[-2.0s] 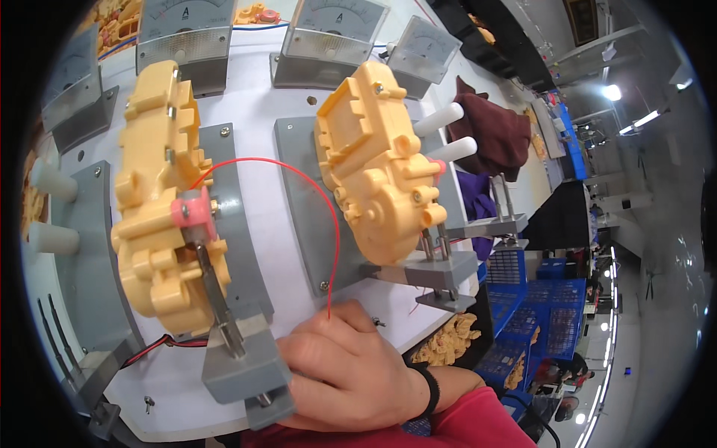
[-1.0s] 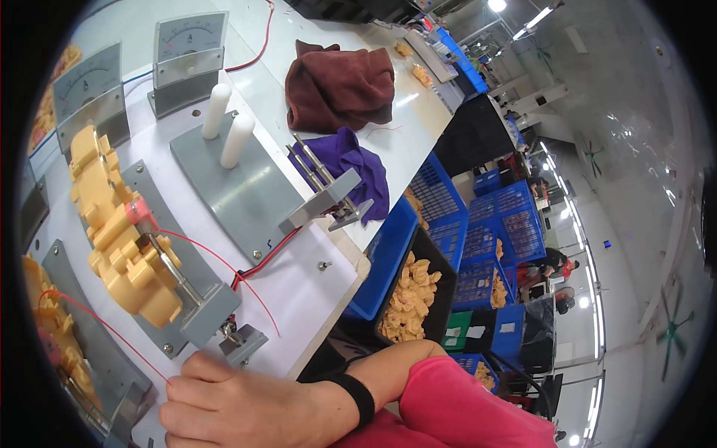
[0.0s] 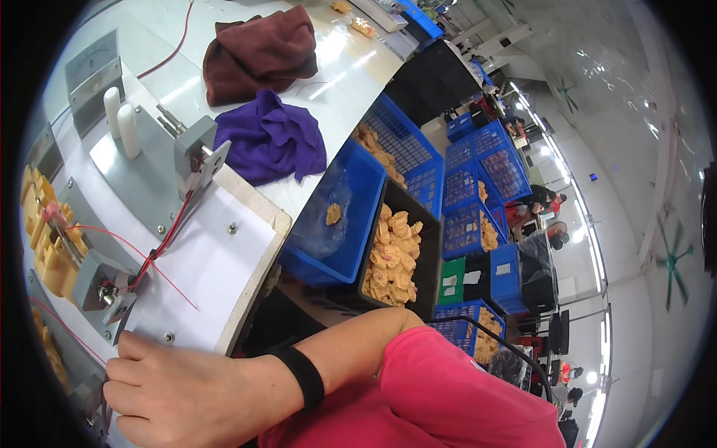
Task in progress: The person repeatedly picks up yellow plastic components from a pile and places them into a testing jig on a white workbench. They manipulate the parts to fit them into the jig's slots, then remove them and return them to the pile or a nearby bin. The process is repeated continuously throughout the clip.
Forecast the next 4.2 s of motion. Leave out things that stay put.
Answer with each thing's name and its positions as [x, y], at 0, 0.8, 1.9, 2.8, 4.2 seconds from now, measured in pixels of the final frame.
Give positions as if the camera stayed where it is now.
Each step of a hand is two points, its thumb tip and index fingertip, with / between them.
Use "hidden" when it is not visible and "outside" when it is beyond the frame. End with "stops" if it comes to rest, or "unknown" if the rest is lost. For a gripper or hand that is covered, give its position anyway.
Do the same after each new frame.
right hand: [162, 431]/[156, 418] [162, 428]/[165, 418] [170, 437]/[171, 427] [190, 411]/[180, 414] [195, 370]/[185, 370]

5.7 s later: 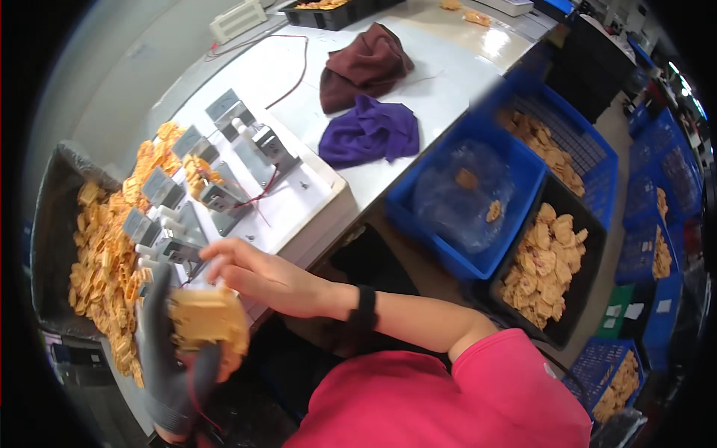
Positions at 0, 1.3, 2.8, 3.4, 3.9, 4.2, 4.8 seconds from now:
yellow plastic gearbox: [208, 327] [347, 293] hidden hidden hidden hidden hidden
left hand: [202, 342]/[158, 265] [295, 350]/[269, 286] [199, 352]/[194, 334] [198, 349]/[192, 330] [196, 338]/[188, 322] [183, 336]/[172, 323] [199, 336]/[189, 319]
right hand: [221, 276]/[207, 258] [363, 280]/[350, 260] [297, 234]/[286, 225] [292, 236]/[281, 228] [287, 226]/[279, 213] [289, 206]/[283, 203] [292, 187]/[293, 149]

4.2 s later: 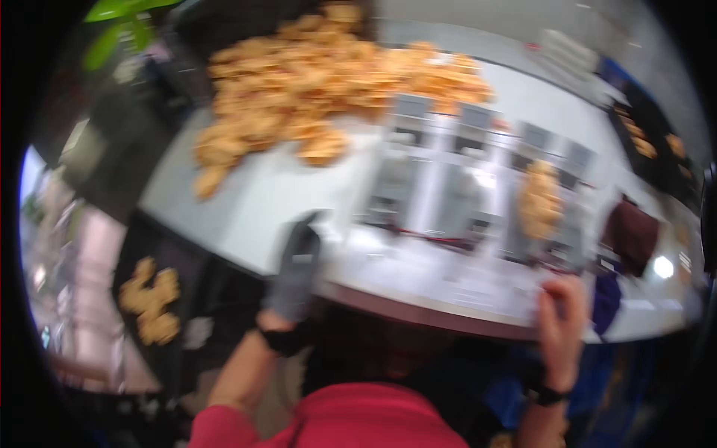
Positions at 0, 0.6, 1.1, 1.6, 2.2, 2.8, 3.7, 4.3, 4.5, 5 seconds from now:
yellow plastic gearbox: [540, 199] [540, 199] [540, 199] [271, 271] [158, 291] [158, 301] stops
yellow plastic gearbox: [210, 179] [210, 179] [210, 179] [210, 179] [210, 179] [229, 182] [309, 192] [305, 185] [304, 183] [323, 172]
left hand: [319, 242]/[318, 216] [338, 265]/[345, 238] [433, 174]/[443, 111] [529, 211]/[540, 207] [158, 279]/[151, 267] [241, 185]/[232, 167] [273, 165]/[298, 166] [278, 174]/[308, 170] [279, 172]/[312, 168] [296, 165]/[313, 153]
right hand: [544, 295]/[548, 291] [562, 290]/[587, 268] [527, 293]/[546, 272] [522, 289]/[540, 262] [537, 285]/[558, 245] [556, 288]/[577, 254] [383, 276]/[399, 232] [391, 249]/[410, 213] [388, 254]/[400, 223] [379, 263]/[391, 233]

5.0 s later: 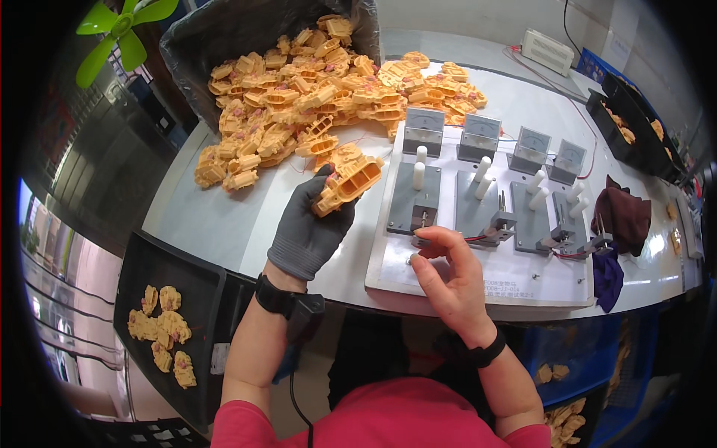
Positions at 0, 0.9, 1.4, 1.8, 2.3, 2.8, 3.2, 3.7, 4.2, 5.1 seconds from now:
yellow plastic gearbox: [346, 184] [400, 141] [429, 168] [422, 171] stops
yellow plastic gearbox: [317, 146] [317, 146] [317, 146] [317, 146] [317, 146] [332, 153] [336, 167] [296, 172] [395, 272] [401, 167]
yellow plastic gearbox: [340, 161] [340, 161] [340, 161] [340, 161] [340, 161] [359, 167] [357, 198] [357, 198] [357, 198] hidden
left hand: [320, 179]/[332, 166] [392, 150]/[385, 118] [411, 187]/[433, 166] [340, 230]/[342, 203] [335, 238]/[330, 215] [350, 189]/[346, 156] [340, 184]/[329, 161] [279, 168]/[291, 160] [390, 296]/[384, 230] [378, 139]/[393, 156]
right hand: [412, 263]/[420, 234] [408, 263]/[413, 233] [407, 264]/[414, 233] [406, 270]/[415, 250] [413, 268]/[416, 261] [412, 267]/[414, 259] [413, 266]/[415, 259] [410, 267]/[412, 259] [426, 294]/[442, 238] [487, 253]/[495, 224]

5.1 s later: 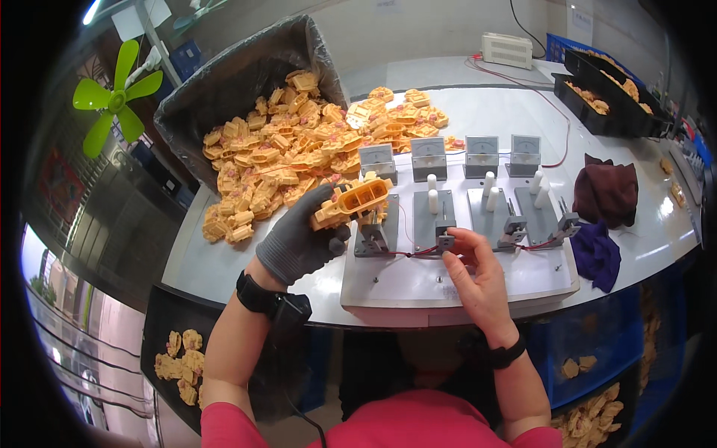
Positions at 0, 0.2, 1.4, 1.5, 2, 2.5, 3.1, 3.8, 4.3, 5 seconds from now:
yellow plastic gearbox: [352, 202] [362, 200] [430, 180] [433, 178] [431, 197] stops
yellow plastic gearbox: hidden hidden hidden hidden hidden [333, 234] [323, 257] [282, 226] [347, 184] [411, 148]
left hand: [325, 183]/[345, 194] [336, 181]/[355, 190] [431, 194]/[429, 161] [435, 197]/[441, 163] [415, 213]/[425, 179] [331, 252]/[326, 215] [326, 281]/[311, 238] [282, 228]/[283, 199] [329, 159]/[347, 156] [387, 120]/[403, 129]
right hand: [445, 261]/[450, 233] [444, 264]/[450, 233] [437, 276]/[443, 251] [437, 275]/[443, 251] [449, 263]/[459, 245] [433, 276]/[439, 269] [445, 281]/[448, 277] [477, 284]/[478, 276] [530, 231]/[534, 213] [513, 243]/[516, 229]

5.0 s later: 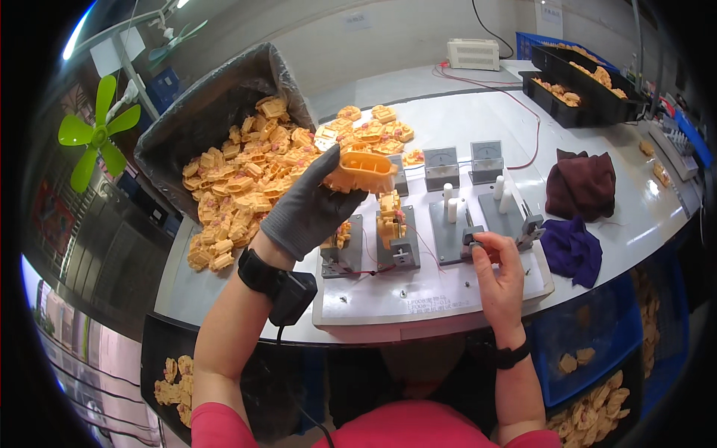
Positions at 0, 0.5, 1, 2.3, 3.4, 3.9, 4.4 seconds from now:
yellow plastic gearbox: [361, 171] [383, 164] [441, 178] [452, 207] stops
left hand: [331, 148]/[353, 153] [368, 146]/[377, 146] [443, 199]/[446, 159] [298, 310]/[294, 297] [294, 305]/[292, 295] stops
right hand: [475, 252]/[477, 238] [472, 257]/[474, 253] [467, 259]/[471, 254] [473, 287]/[476, 281] [466, 288]/[471, 283] stops

